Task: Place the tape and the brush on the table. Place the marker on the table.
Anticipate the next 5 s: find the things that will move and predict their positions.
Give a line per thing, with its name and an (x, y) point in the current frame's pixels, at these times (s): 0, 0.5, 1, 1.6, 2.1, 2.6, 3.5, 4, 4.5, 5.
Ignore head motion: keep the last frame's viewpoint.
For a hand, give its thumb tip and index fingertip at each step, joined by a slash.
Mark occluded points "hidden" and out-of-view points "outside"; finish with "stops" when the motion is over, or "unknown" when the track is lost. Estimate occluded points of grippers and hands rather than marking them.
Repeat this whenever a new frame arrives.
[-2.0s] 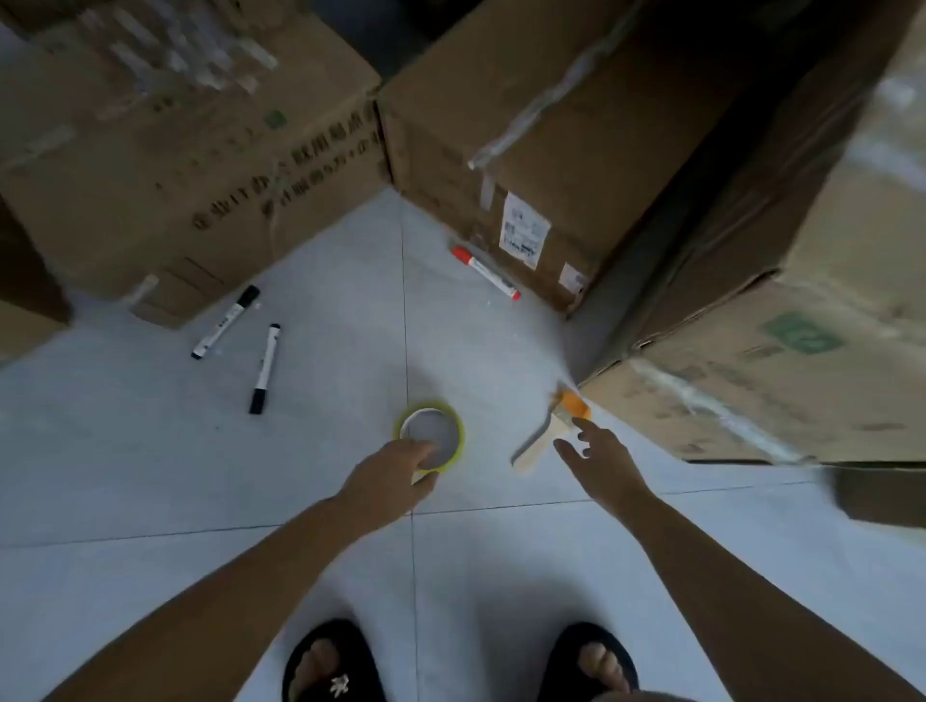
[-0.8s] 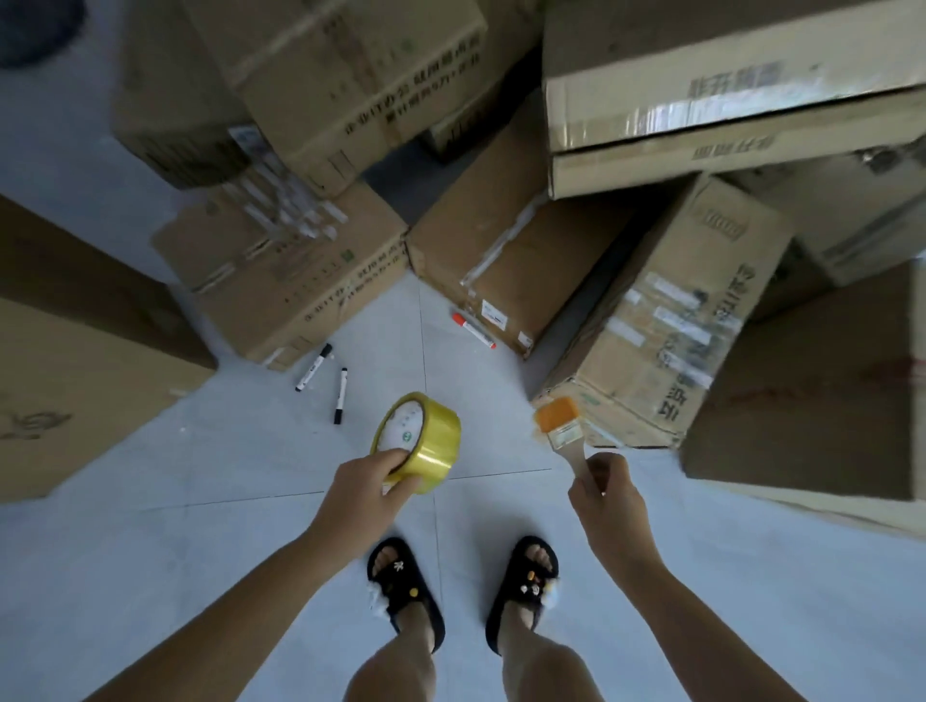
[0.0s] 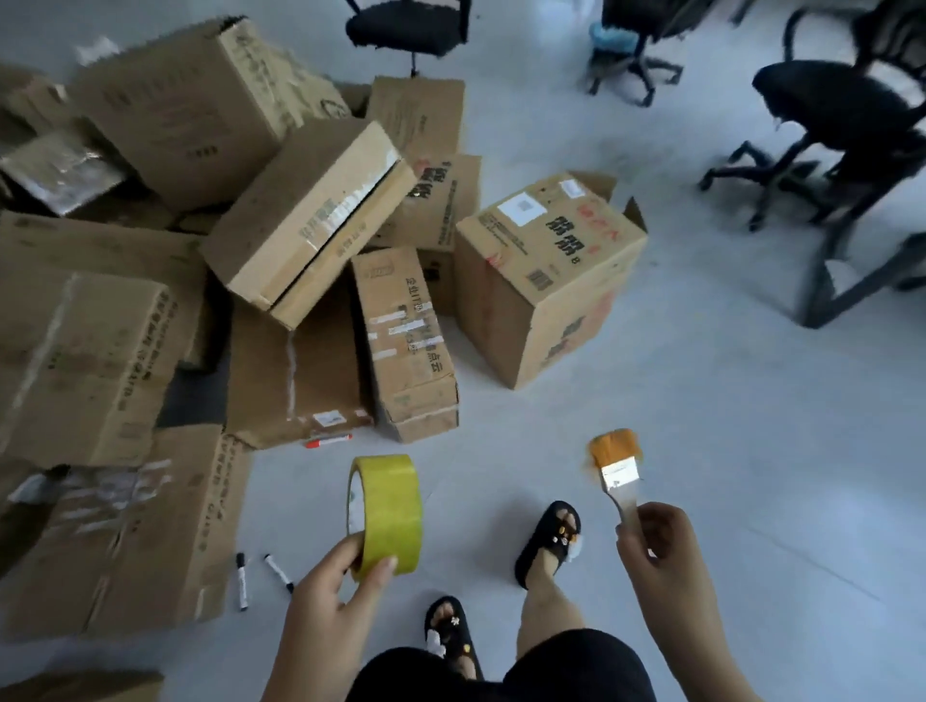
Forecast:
yellow tape roll: (383, 515) (795, 554) outside outside outside outside outside outside outside hidden
paintbrush with orange bristles: (621, 478) outside outside outside outside outside outside outside outside hidden
left hand: (398, 544)/(400, 528) (766, 587)/(865, 594) outside outside outside outside outside outside outside outside
right hand: (615, 521)/(627, 521) outside outside outside outside outside outside outside outside outside

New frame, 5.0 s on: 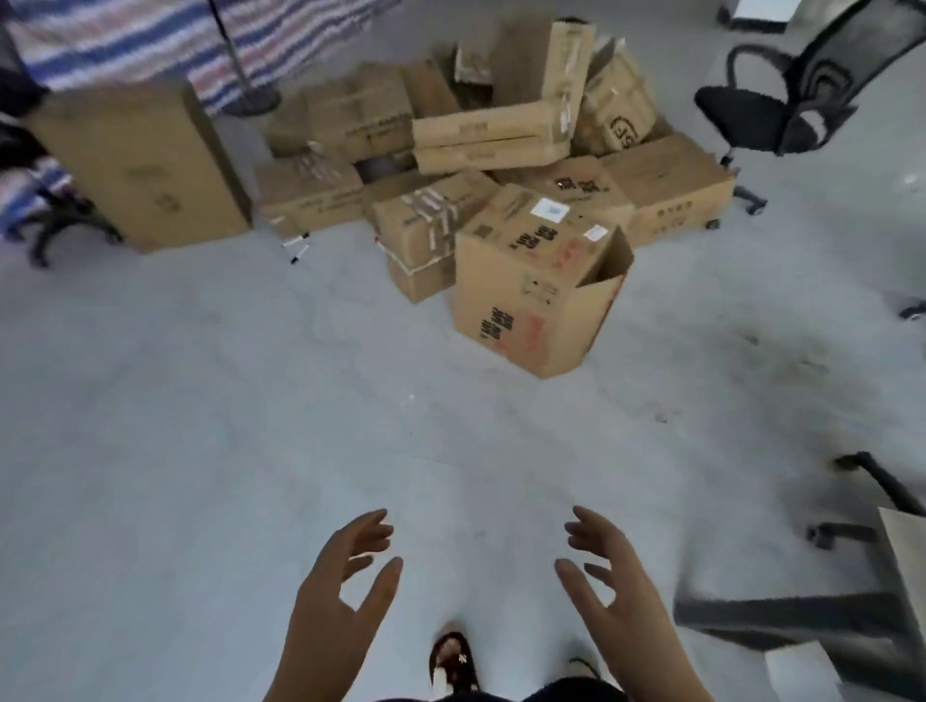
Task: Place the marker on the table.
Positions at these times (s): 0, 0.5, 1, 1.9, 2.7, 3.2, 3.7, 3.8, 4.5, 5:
red-capped marker: hidden (381, 246) (381, 246) (381, 246) (381, 246) (377, 252) (351, 235) (349, 231) (306, 82) (294, 76)
black-capped white marker: (299, 253) (299, 253) (299, 253) (299, 253) (299, 253) (303, 246) (300, 240) (300, 231) (249, 65) (237, 31)
black-capped white marker: (295, 240) (295, 240) (295, 240) (295, 240) (295, 240) (295, 240) (291, 241) (294, 231) (252, 61) (246, 28)
left hand: (405, 566)/(398, 516) (278, 381)/(262, 338) (225, 226)/(209, 186) (226, 89)/(224, 74) (301, 234)/(299, 235) (297, 247)/(298, 247) (295, 240)/(294, 239) (297, 232)/(296, 231) (251, 67)/(252, 63) (241, 35)/(242, 29)
right hand: (549, 568)/(564, 509) (380, 335)/(380, 302) (300, 202)/(295, 180) (299, 83)/(302, 80) (356, 227)/(363, 225) (373, 257)/(375, 252) (348, 233)/(348, 230) (346, 228)/(347, 225) (300, 74)/(298, 70) (283, 70)/(286, 58)

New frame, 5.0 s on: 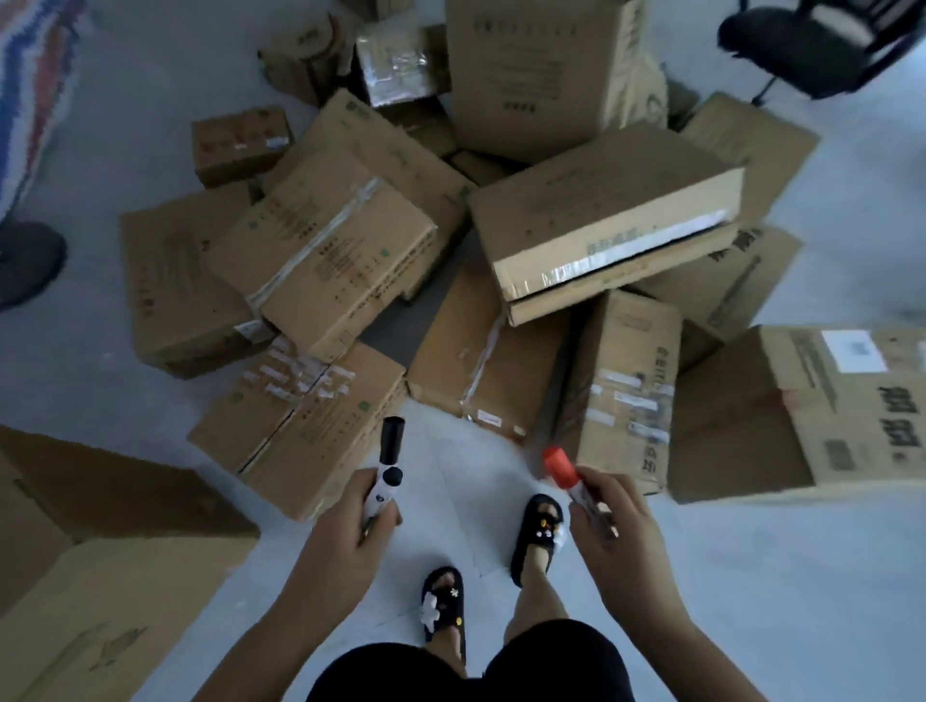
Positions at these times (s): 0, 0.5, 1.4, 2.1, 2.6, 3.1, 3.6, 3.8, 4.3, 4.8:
red-capped marker: (577, 489) outside outside hidden hidden hidden hidden outside outside hidden
black-capped white marker: (382, 495) (631, 646) outside outside hidden hidden outside outside outside hidden
black-capped white marker: (388, 459) (669, 622) outside outside hidden hidden outside outside outside hidden
left hand: (397, 494)/(409, 488) (625, 652)/(652, 660) outside outside unknown
right hand: (570, 510)/(564, 475) outside outside unknown

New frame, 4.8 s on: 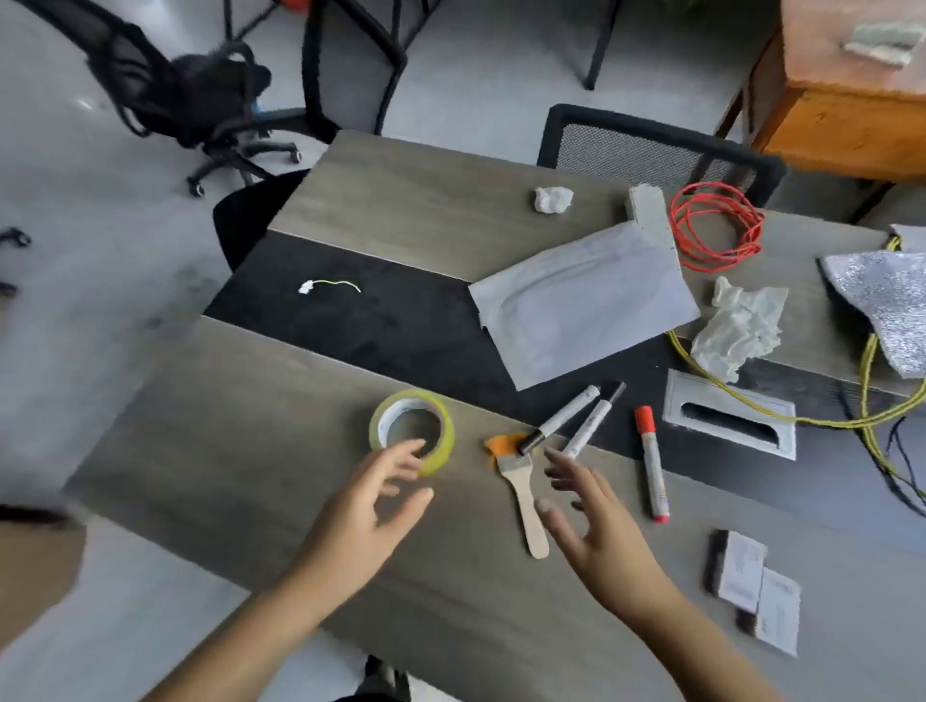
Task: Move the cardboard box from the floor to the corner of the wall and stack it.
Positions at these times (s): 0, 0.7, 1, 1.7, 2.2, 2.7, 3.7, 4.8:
open cardboard box with red and black print and white QR label: (36, 579) (36, 579) (36, 579) (36, 579) (36, 579) (36, 579) outside outside
left hand: (431, 496)/(435, 442) outside outside outside outside outside outside unknown
right hand: (532, 503)/(537, 451) outside outside outside outside outside outside unknown

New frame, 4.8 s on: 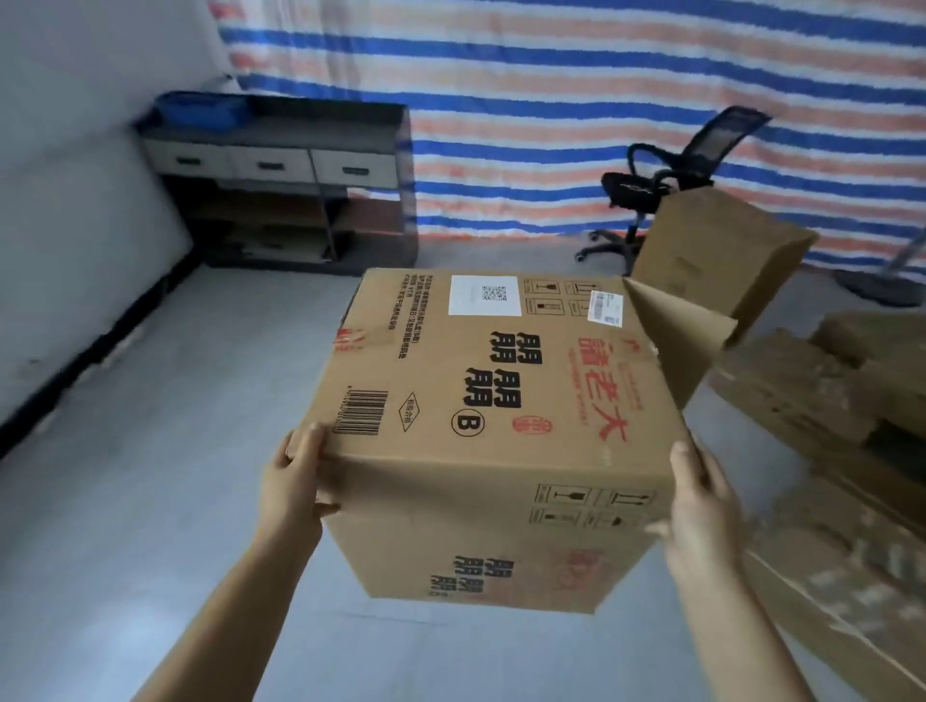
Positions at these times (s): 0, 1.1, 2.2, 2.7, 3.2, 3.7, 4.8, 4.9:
open cardboard box with red and black print and white QR label: (499, 427) outside outside outside outside outside stops
left hand: (323, 426)/(329, 425) outside outside outside outside outside outside outside
right hand: (683, 442)/(679, 427) outside outside outside outside outside outside outside

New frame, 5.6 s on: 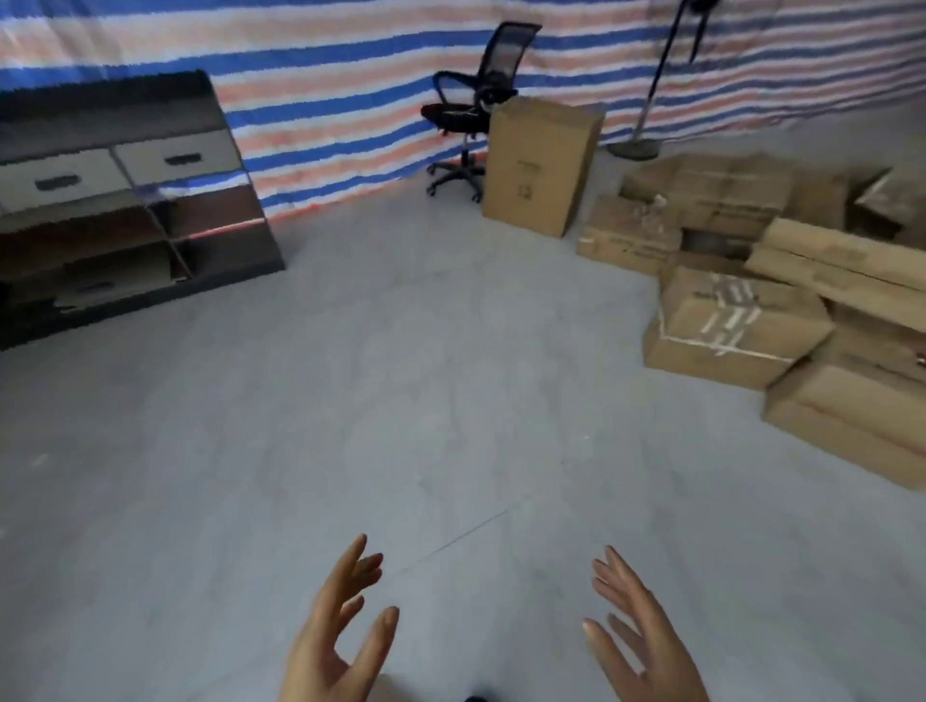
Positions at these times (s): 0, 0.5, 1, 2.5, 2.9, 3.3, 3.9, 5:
flat wide cardboard box with taped flaps: (842, 272) (842, 272) (842, 272) (842, 272) (842, 272) (861, 285) (854, 270) (846, 203)
left hand: (399, 626)/(385, 553) (551, 364)/(564, 317) (654, 268)/(671, 231) (900, 185)/(886, 182) outside (919, 303)/(925, 321) (916, 241)/(908, 253) outside
right hand: (575, 622)/(599, 552) (665, 422)/(709, 373) (743, 336)/(784, 293) outside outside outside outside outside

